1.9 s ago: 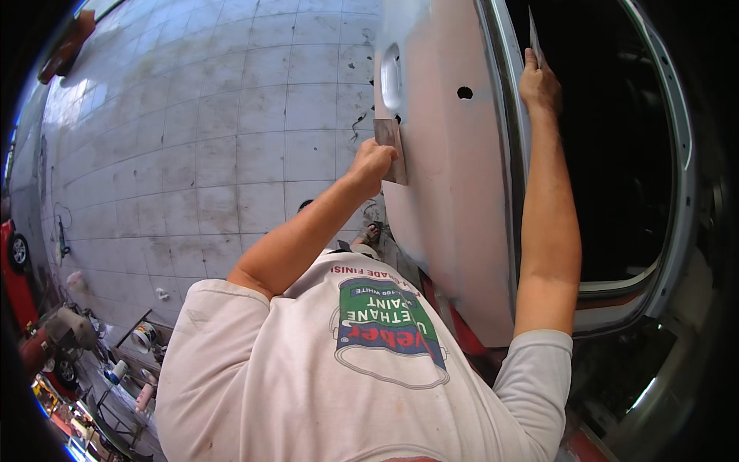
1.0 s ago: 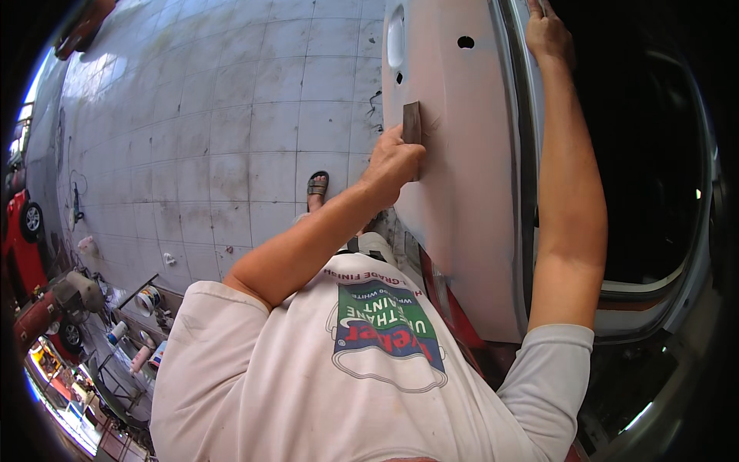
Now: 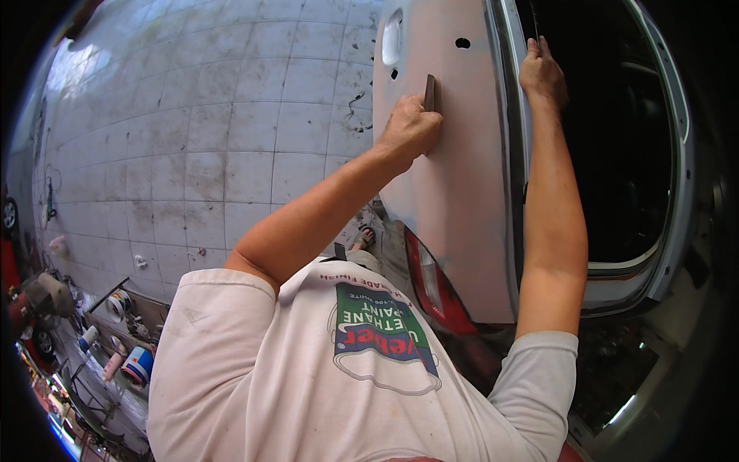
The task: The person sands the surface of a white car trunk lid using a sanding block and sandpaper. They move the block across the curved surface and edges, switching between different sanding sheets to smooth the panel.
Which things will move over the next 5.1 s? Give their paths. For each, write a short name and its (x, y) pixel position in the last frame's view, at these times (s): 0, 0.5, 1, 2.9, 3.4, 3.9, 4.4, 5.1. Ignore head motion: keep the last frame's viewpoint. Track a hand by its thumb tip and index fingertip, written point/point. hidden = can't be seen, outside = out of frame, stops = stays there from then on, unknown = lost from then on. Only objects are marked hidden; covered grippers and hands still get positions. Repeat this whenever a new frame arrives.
small metal putty spreader: (430, 106) (396, 160) (405, 163) (396, 166) (429, 197) (431, 195) (380, 195) (389, 211)
large gray metal putty plate: (536, 23) (533, 20) (532, 17) (536, 18) (535, 24) (536, 31) (538, 39) (536, 43)
left hand: (430, 124)/(439, 123) (403, 167)/(405, 157) (412, 171)/(412, 163) (401, 177)/(405, 168) (420, 223)/(433, 195) (434, 227)/(434, 194) (387, 205)/(390, 194) (394, 228)/(405, 211)
right hand: (532, 40)/(541, 39) (531, 38)/(538, 36) (529, 34)/(535, 33) (530, 32)/(537, 31) (530, 29)/(536, 24) (526, 21)/(534, 18) (533, 60)/(541, 48) (532, 53)/(541, 41)

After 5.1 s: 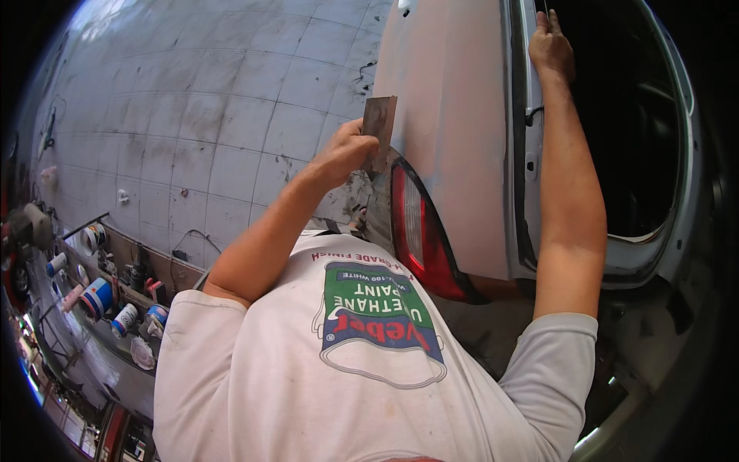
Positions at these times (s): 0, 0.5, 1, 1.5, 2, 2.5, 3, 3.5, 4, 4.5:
small metal putty spreader: (378, 132) (444, 173) (390, 132) (354, 154) (367, 239) (348, 213) (398, 151) (417, 155) (366, 146) (428, 195)
large gray metal putty plate: (547, 10) (542, 9) (547, 9) (589, 40) (422, 247) (611, 306) (627, 279) (622, 284) (626, 278) (627, 272)
left hand: (380, 148)/(395, 138) (429, 201)/(438, 163) (391, 154)/(399, 143) (360, 184)/(370, 166) (346, 257)/(376, 244) (354, 222)/(363, 207) (392, 161)/(400, 142) (415, 169)/(414, 156) (368, 143)/(383, 137) (419, 193)/(429, 182)
right hand: (542, 16)/(553, 12) (540, 10)/(549, 7) (542, 15)/(550, 11) (564, 43)/(576, 33) (433, 267)/(418, 240) (579, 306)/(590, 285) (613, 280)/(647, 256) (611, 282)/(645, 260) (612, 279)/(646, 256) (615, 270)/(637, 257)

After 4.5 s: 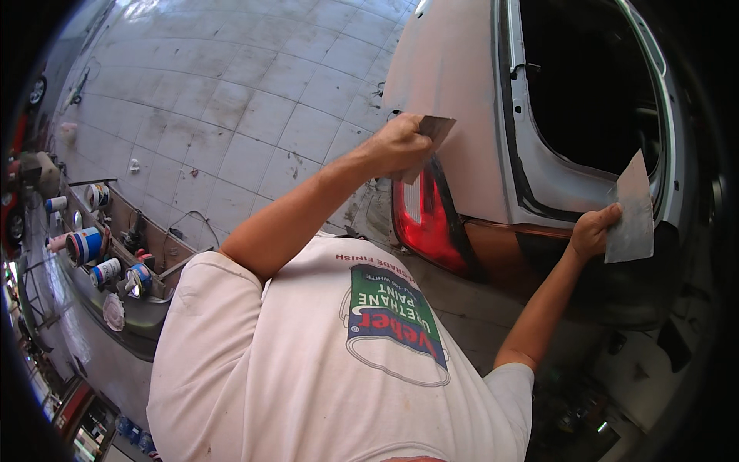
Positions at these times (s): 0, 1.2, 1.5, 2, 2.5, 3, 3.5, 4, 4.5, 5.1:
small metal putty spreader: (428, 144) (426, 96) (362, 92) (337, 152) (431, 163) (306, 196) (309, 238) (320, 128) (370, 43) (412, 22)
large gray metal putty plate: (632, 209) (485, 290) (476, 252) (473, 232) (447, 275) (442, 214) (404, 211) (526, 98) (601, 73) (601, 72)
left hand: (420, 138)/(430, 135) (433, 97)/(435, 98) (379, 94)/(382, 81) (335, 153)/(350, 140) (404, 170)/(440, 158) (284, 203)/(310, 201) (276, 220)/(297, 224) (311, 133)/(327, 119) (364, 49)/(375, 47) (408, 27)/(419, 19)
right hand: (618, 206)/(638, 195) (491, 303)/(496, 282) (489, 265)/(484, 241) (473, 252)/(482, 226) (468, 291)/(461, 268) (447, 218)/(444, 201) (405, 231)/(424, 210) (538, 90)/(528, 104) (585, 66)/(589, 101) (585, 71)/(585, 105)

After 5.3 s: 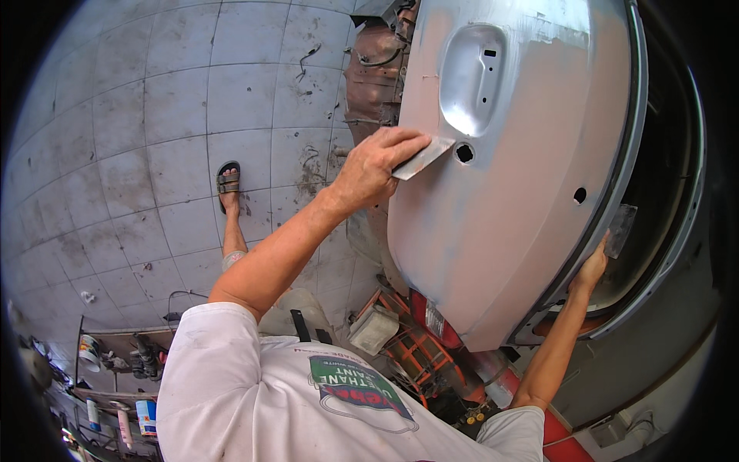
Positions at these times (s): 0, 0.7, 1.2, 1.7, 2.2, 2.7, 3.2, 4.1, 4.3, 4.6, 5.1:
small metal putty spreader: (421, 156) (415, 119) (431, 99) (441, 163) (436, 173) (437, 166) (444, 13) (442, 12) (432, 90) (399, 192) (438, 31)
large gray metal putty plate: (620, 230) (618, 234) (622, 238) (622, 232) (620, 225) (621, 229) (621, 229) (623, 231) (627, 236) (625, 226) (634, 220)
left hand: (403, 154)/(428, 136) (397, 115)/(425, 97) (412, 99)/(446, 89) (424, 167)/(443, 141) (424, 182)/(448, 160) (420, 174)/(451, 155) (421, 17)/(445, 9) (415, 13)/(449, 3) (416, 94)/(447, 77) (397, 200)/(421, 183) (419, 44)/(452, 34)
right hand: (606, 233)/(587, 231) (606, 236)/(591, 234) (606, 241)/(593, 235) (606, 236)/(591, 231) (607, 229)/(585, 230) (607, 229)/(586, 232) (608, 231)/(592, 233) (609, 235)/(594, 233) (610, 240)/(598, 236) (610, 230)/(595, 229) (616, 221)/(601, 220)

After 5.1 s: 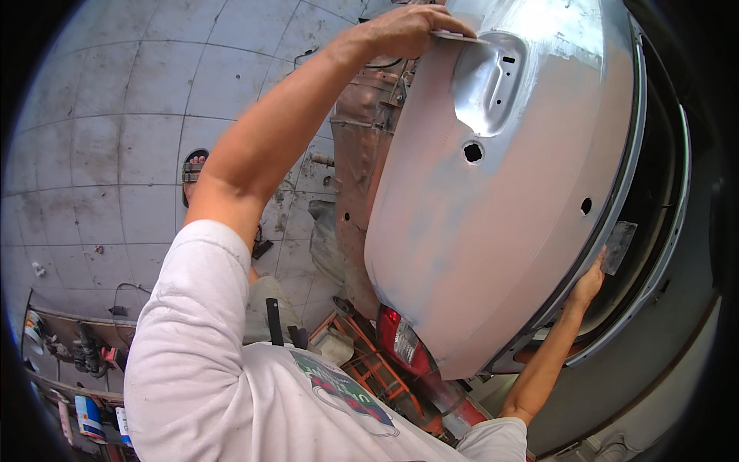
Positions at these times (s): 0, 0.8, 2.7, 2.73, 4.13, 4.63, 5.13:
small metal putty spreader: (458, 37) (445, 71) (459, 24) (455, 36) (392, 156) (302, 215) (402, 386)
large gray metal putty plate: (618, 247) (622, 248) (627, 262) (627, 264) (636, 253) (620, 244) (447, 309)
left hand: (437, 47)/(472, 42) (418, 90)/(454, 61) (434, 27)/(469, 23) (432, 39)/(468, 33) (378, 163)/(409, 150) (304, 243)/(316, 206) (371, 378)/(427, 394)
right hand: (601, 248)/(584, 248) (606, 247)/(591, 249) (610, 261)/(597, 265) (609, 262)/(595, 266) (617, 251)/(602, 254) (613, 243)/(608, 242) (443, 333)/(435, 310)

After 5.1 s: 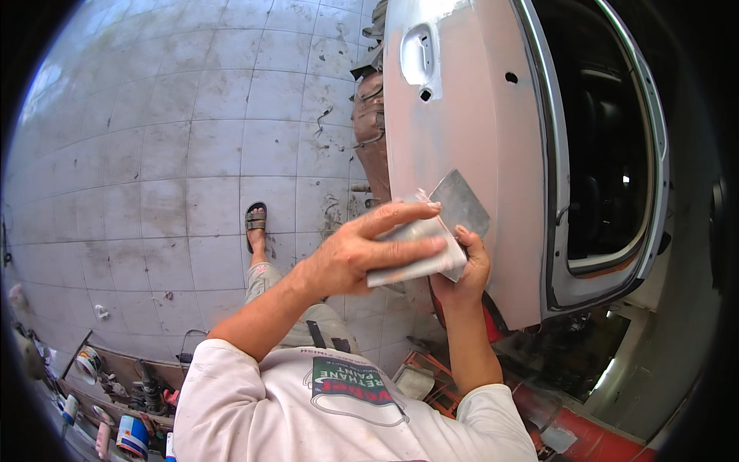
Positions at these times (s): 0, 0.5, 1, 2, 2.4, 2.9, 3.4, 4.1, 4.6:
small metal putty spreader: (416, 247) (381, 197) (441, 75) (411, 116) (427, 83) (426, 47) (402, 109) (405, 111) (433, 78)
large gray metal putty plate: (457, 208) (610, 168) (587, 113) (608, 117) (609, 117) (599, 118) (598, 110) (606, 112) (605, 124)
left hand: (392, 258)/(434, 234) (379, 214)/(409, 197) (417, 80)/(441, 68) (409, 133)/(426, 129) (418, 105)/(442, 91) (422, 51)/(437, 42) (392, 119)/(418, 110) (400, 123)/(422, 122) (426, 89)/(445, 84)
right hand: (463, 231)/(450, 216) (618, 170)/(597, 159) (576, 114)/(571, 133) (594, 124)/(592, 147) (595, 124)/(593, 145) (584, 123)/(584, 140) (585, 113)/(581, 132) (591, 120)/(588, 134) (590, 132)/(586, 143)

